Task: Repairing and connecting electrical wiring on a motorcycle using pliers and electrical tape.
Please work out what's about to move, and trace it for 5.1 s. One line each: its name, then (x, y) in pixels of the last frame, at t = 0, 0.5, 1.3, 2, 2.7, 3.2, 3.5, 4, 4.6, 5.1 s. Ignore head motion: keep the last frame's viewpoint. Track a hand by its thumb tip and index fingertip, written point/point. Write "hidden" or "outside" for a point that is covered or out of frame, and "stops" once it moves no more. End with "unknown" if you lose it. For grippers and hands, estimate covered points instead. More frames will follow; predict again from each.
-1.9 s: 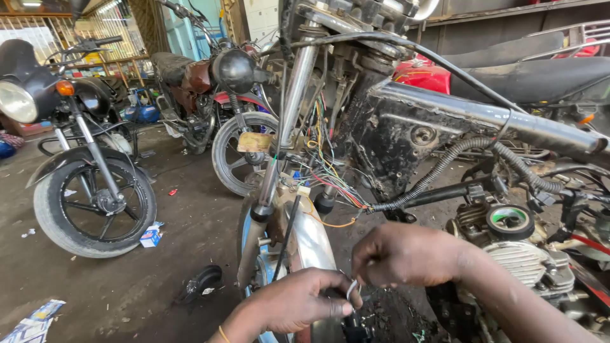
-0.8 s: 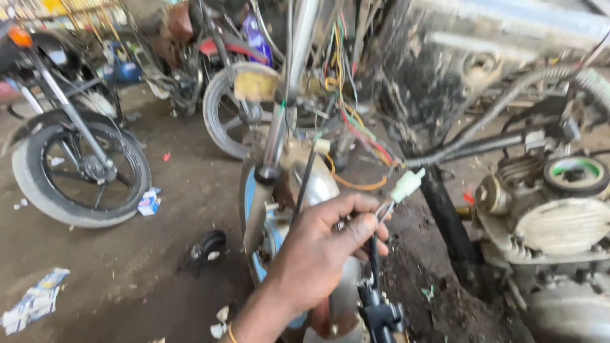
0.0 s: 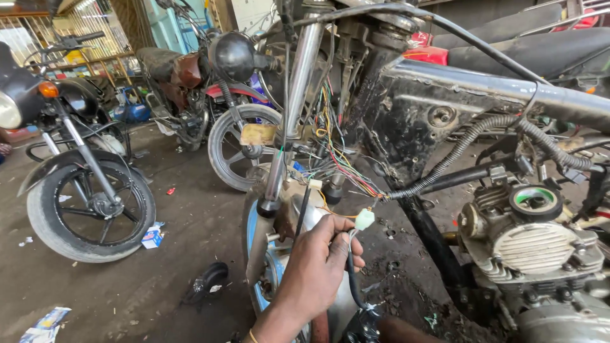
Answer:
black handlebar switch with cable and white connector: (353, 276) (332, 254) (359, 236) (378, 230) (376, 225) (382, 234) (385, 229) (378, 228) (384, 215) (340, 194)
orange-handled pliers: hidden (412, 281) (408, 201) (408, 199) (398, 207) (399, 211) (407, 204) (406, 202) (409, 198) (389, 236)
left hand: (346, 234)/(355, 235) (323, 219)/(335, 222) (360, 222)/(354, 219) (374, 225)/(372, 230) (371, 247)/(362, 237) (376, 252)/(371, 249) (384, 239)/(380, 245) (384, 252)/(373, 244) (379, 232)/(382, 227) (332, 213)/(338, 210)
right hand: (383, 334)/(380, 332) (449, 301)/(458, 278) (382, 223)/(376, 219) (385, 224)/(377, 220) (378, 240)/(364, 224) (387, 241)/(397, 232) (383, 232)/(392, 232) (382, 225)/(375, 229) (388, 219)/(385, 217) (385, 264)/(374, 268)

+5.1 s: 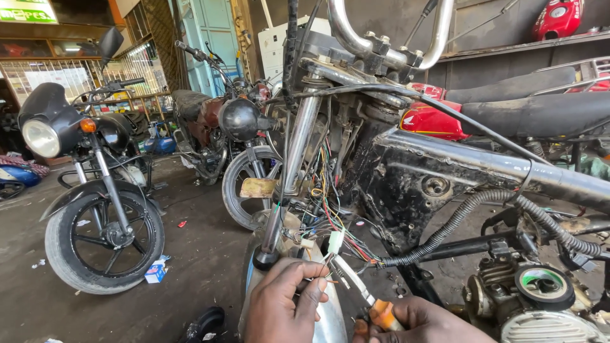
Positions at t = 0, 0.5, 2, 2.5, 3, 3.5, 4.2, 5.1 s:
black handlebar switch with cable and white connector: (330, 259) (352, 267) (345, 279) (348, 285) (353, 277) (356, 278) (344, 272) (323, 272)
orange-handled pliers: (377, 310) (380, 313) (366, 320) (368, 320) (371, 320) (374, 322) (417, 286) (385, 300)
left hand: (320, 279)/(327, 276) (340, 291)/(345, 296) (327, 288)/(310, 314) (320, 292)/(311, 314) (330, 291)/(332, 320) (333, 291)/(323, 322) (323, 277)/(323, 301) (354, 296)/(362, 303)
right hand: (372, 341)/outside (379, 335)/(371, 340) outside unknown

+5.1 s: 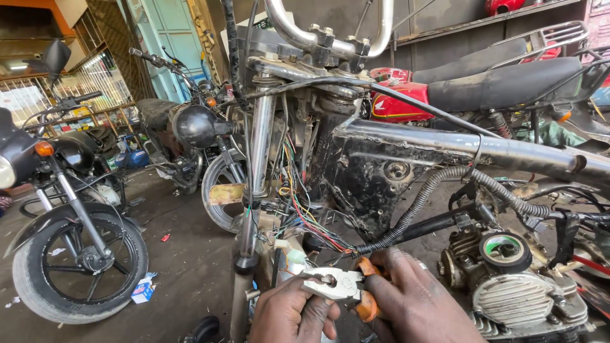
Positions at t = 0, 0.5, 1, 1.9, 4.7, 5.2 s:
black handlebar switch with cable and white connector: (297, 270) (327, 277) (324, 283) hidden (337, 283) (335, 300)
orange-handled pliers: (360, 288) (361, 309) (358, 296) (377, 286) (343, 313) hidden
left hand: (328, 289)/(338, 294) (327, 286)/(329, 308) (315, 287)/(316, 310) unknown
right hand: (360, 307)/(369, 292) (342, 334)/(349, 324) (361, 303)/(351, 322) (357, 313)/(356, 312) (355, 315)/(354, 315) unknown

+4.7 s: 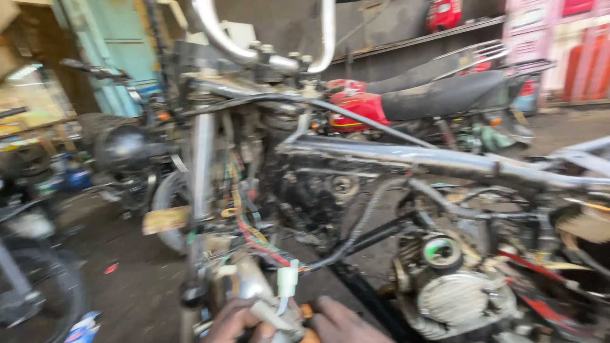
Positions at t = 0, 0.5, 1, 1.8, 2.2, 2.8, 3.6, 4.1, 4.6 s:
black handlebar switch with cable and white connector: (284, 300) (283, 319) (281, 338) (289, 291) (289, 334) (280, 290) (260, 291) (274, 334) (253, 318)
orange-handled pliers: (297, 329) hidden hidden (316, 334) (319, 321) (305, 323) hidden hidden hidden

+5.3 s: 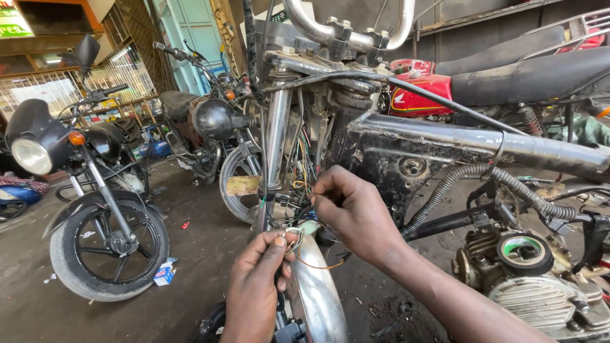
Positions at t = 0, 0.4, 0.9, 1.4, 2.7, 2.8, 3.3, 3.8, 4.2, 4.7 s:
black handlebar switch with cable and white connector: (284, 281) (313, 297) (306, 321) (309, 319) (309, 312) (309, 313) (304, 317) outside (325, 341) (318, 308)
red and black harness wires: (313, 202) (337, 215) (319, 237) (325, 233) (329, 239) (329, 239) (333, 247) (332, 258) (336, 252) (343, 239)
left hand: (282, 241)/(295, 238) (321, 233)/(325, 234) (321, 244)/(326, 242) (314, 243)/(322, 234) (327, 256)/(320, 244) (326, 254)/(319, 245) (326, 255)/(317, 255) (332, 266)/(323, 268) (322, 274)/(324, 277) (330, 261)/(331, 254)
right hand: (316, 200)/(319, 202) (340, 214)/(345, 223) (319, 244)/(318, 249) (322, 229)/(312, 237) (322, 246)/(321, 227) (321, 246)/(322, 228) (332, 253)/(321, 244) (325, 255)/(325, 260) (330, 250)/(325, 255) (331, 244)/(328, 253)

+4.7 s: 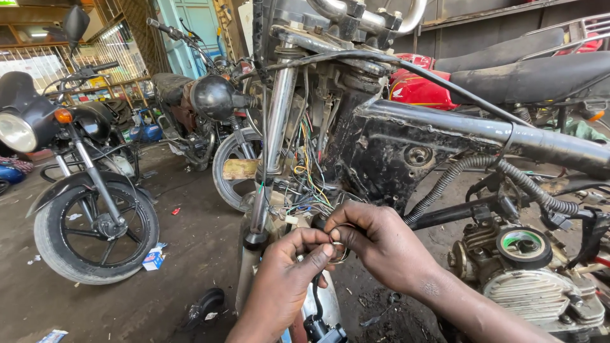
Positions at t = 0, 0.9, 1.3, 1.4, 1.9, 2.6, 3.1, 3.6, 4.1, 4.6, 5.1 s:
black handlebar switch with cable and white connector: (316, 297) (324, 332) (311, 300) (312, 299) (323, 292) (327, 286) (317, 298) (314, 303) (312, 304) (323, 293) (326, 296)
red and black harness wires: (343, 229) (329, 239) (333, 235) (334, 235) (330, 240) (338, 232) (332, 241) (333, 241) (331, 238) (331, 249) (331, 254)
left hand: (330, 250)/(332, 243) (323, 257)/(316, 248) (327, 258)/(328, 258) (325, 254)/(329, 255) (315, 259)/(317, 260) (322, 247)/(329, 247) (328, 253)/(331, 257) (327, 261)/(329, 260) (319, 254)/(320, 261) (311, 247)/(316, 243) (322, 252)/(315, 242)
right hand: (334, 232)/(330, 241) (328, 236)/(322, 240) (330, 235)/(325, 240) (328, 236)/(325, 241) (328, 238)/(326, 239) (331, 234)/(331, 236) (327, 240)/(330, 244) (323, 247)/(324, 248) (331, 245)/(325, 234) (331, 237)/(326, 235) (325, 250)/(323, 250)

